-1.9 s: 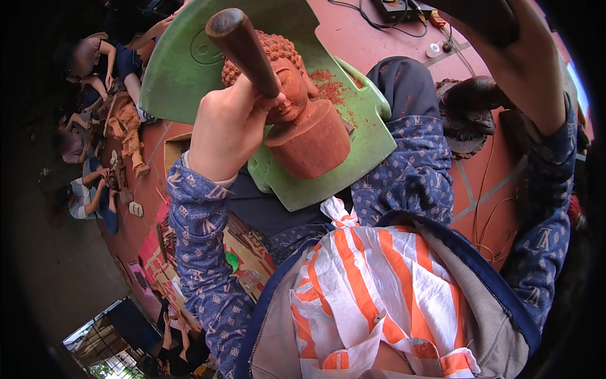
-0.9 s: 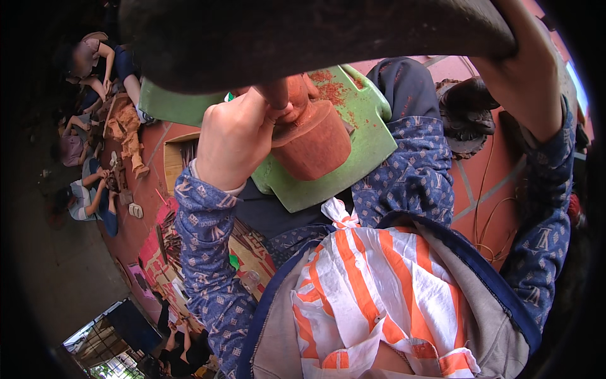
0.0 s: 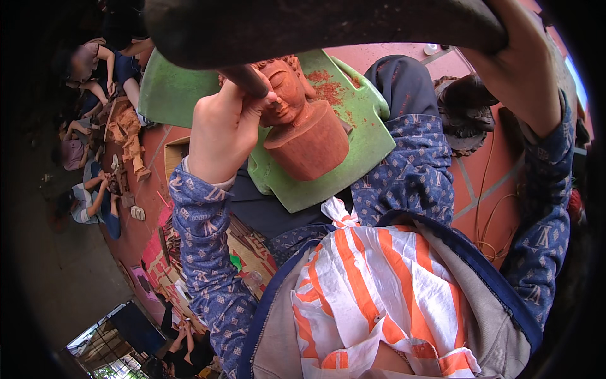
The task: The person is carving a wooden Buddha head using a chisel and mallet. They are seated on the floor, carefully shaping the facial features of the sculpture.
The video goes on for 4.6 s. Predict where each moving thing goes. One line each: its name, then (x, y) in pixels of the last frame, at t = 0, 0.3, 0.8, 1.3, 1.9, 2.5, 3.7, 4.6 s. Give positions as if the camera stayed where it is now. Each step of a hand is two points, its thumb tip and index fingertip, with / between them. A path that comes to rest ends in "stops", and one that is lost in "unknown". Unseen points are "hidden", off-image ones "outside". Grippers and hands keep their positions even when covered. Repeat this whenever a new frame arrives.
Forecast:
dark wooden mallet: (336, 24) (331, 23) (319, 14) (324, 9) (458, 8) (340, 18) (456, 8) (362, 16)
wood-handled chisel: (250, 81) (253, 83) (248, 75) (250, 72) (241, 69) (261, 79) (245, 69) (269, 75)
right hand: (451, 27)/outside (443, 24)/outside (436, 12)/outside (440, 0)/outside (439, 4)/outside (447, 6)/outside (443, 1)/outside (457, 18)/outside

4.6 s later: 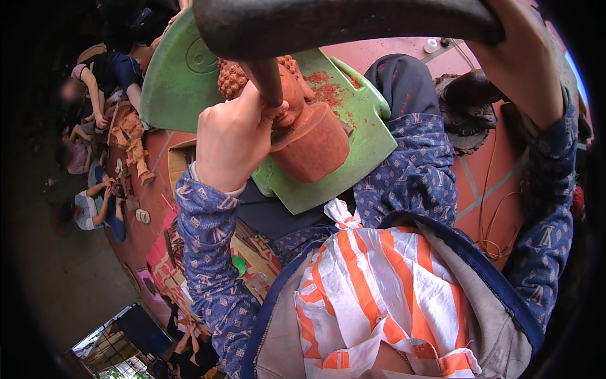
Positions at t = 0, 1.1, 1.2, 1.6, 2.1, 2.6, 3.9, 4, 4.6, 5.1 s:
dark wooden mallet: (355, 19) (460, 16) (387, 12) (389, 20) (411, 33) (431, 30) (361, 28) (348, 26) (355, 50) (420, 38)
wood-handled chisel: (266, 81) (267, 65) (265, 67) (282, 71) (319, 77) (216, 70) (261, 94) (264, 94) (234, 104) (204, 116)
left hand: (271, 102)/(271, 90) (271, 99)/(272, 85) (270, 98)/(272, 84) (276, 100)/(278, 84) (289, 104)/(294, 82) (270, 93)/(264, 88) (262, 105)/(268, 98) (264, 106)/(269, 100) (264, 113)/(270, 106) (266, 124)/(260, 114)
right hand: (453, 16)/outside (455, 23)/outside (459, 25)/outside (463, 36)/outside (468, 50)/(466, 14) (470, 57)/(465, 16) (459, 30)/outside (456, 34)/outside (463, 39)/outside (468, 60)/(460, 7)

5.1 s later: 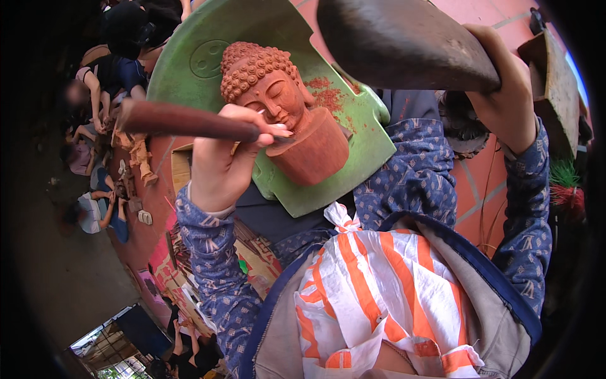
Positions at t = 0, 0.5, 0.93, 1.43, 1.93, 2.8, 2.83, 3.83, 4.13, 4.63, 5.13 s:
dark wooden mallet: (417, 49) (431, 90) (411, 91) (416, 89) (437, 77) (451, 80) (449, 81) (442, 139) (441, 140) (442, 140) (449, 135)
wood-handled chisel: (208, 125) (170, 197) (180, 186) (193, 242) (249, 263) (245, 260) (245, 260) (249, 267) stops
left hand: (268, 134)/(262, 124) (196, 183)/(196, 182) (207, 174)/(207, 171) (213, 238)/(215, 240) (271, 264)/(269, 266) (271, 249)/(269, 250) (271, 249)/(270, 250) (291, 256)/(292, 258) (285, 261)/(287, 267) (265, 256)/(268, 256) (278, 232)/(276, 231)
right hand: (464, 70)/(456, 18) (429, 127)/(431, 110) (420, 126)/(424, 111) (428, 122)/(430, 113) (439, 110)/(443, 104) (443, 102)/(448, 102) (443, 102)/(447, 101) (411, 104)/(410, 78) (408, 105)/(406, 78) (408, 106)/(404, 78) (416, 101)/(412, 77)

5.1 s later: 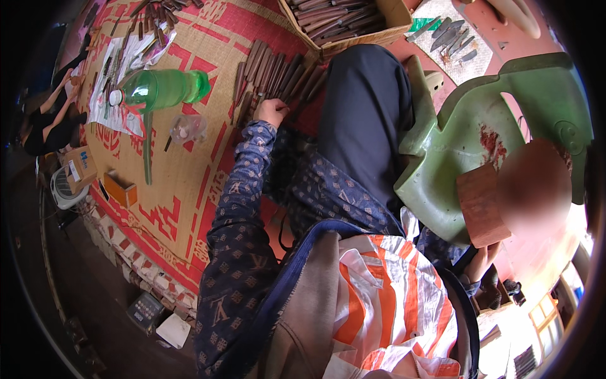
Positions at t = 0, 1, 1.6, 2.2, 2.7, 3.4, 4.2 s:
dark wooden mallet: (466, 260) (460, 263) (461, 261) (488, 228) (452, 302) (419, 293) (418, 294)
thin-bladed wood-handled chisel: hidden (273, 93) (270, 98) (380, 42) (463, 280) (459, 256) (458, 253)
left hand: (287, 110)/(284, 106) (276, 106)/(272, 105) (277, 107)/(277, 107) (419, 103)/(397, 24) (444, 290)/(453, 302) (453, 276)/(449, 249) (454, 270)/(450, 246)
right hand: (484, 235)/(494, 224) (478, 235)/(492, 222) (479, 230)/(491, 219) (479, 237)/(486, 223) (463, 275)/(476, 280) (442, 275)/(443, 288) (441, 276)/(442, 289)

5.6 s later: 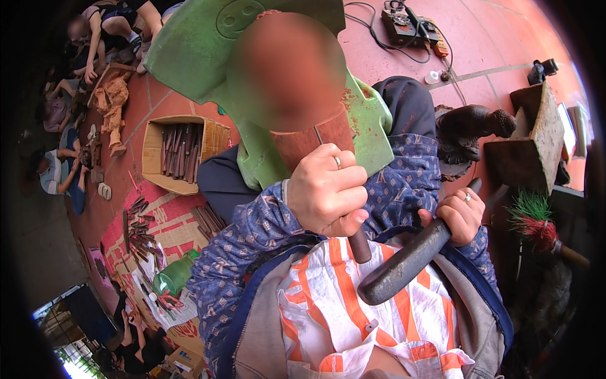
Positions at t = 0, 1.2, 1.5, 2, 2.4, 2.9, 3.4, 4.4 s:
dark wooden mallet: (419, 251) (417, 245) (416, 244) (416, 245) (416, 245) (415, 246) (420, 250) (407, 231)
right hand: (422, 209)/(443, 214) (418, 202)/(439, 208) (417, 201)/(438, 206) (415, 203)/(437, 207) (416, 203)/(436, 208) (421, 205)/(441, 213) (423, 203)/(443, 210) (412, 198)/(429, 206)

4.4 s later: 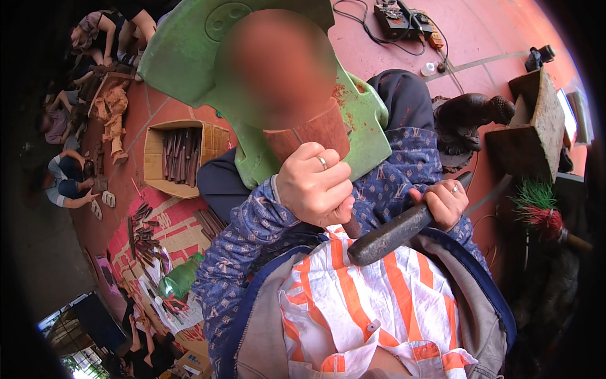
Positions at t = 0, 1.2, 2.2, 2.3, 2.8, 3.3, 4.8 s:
dark wooden mallet: (407, 226) (355, 162) stops
thin-bladed wood-handled chisel: (331, 194) (390, 186) (350, 183) (347, 183) (340, 186) (336, 189) (323, 182)
left hand: (349, 196)/(326, 193) (334, 195)/(347, 180) (315, 125)/(229, 77) (317, 127)/(232, 77) (314, 130)/(233, 79) (314, 134)/(235, 81) (311, 124)/(238, 81)
right hand: (411, 192)/(429, 199) (455, 223)/(381, 170) (332, 217)/(323, 195) (331, 220)/(327, 198) (319, 230)/(333, 203) (312, 232)/(331, 208) (301, 207)/(326, 194)

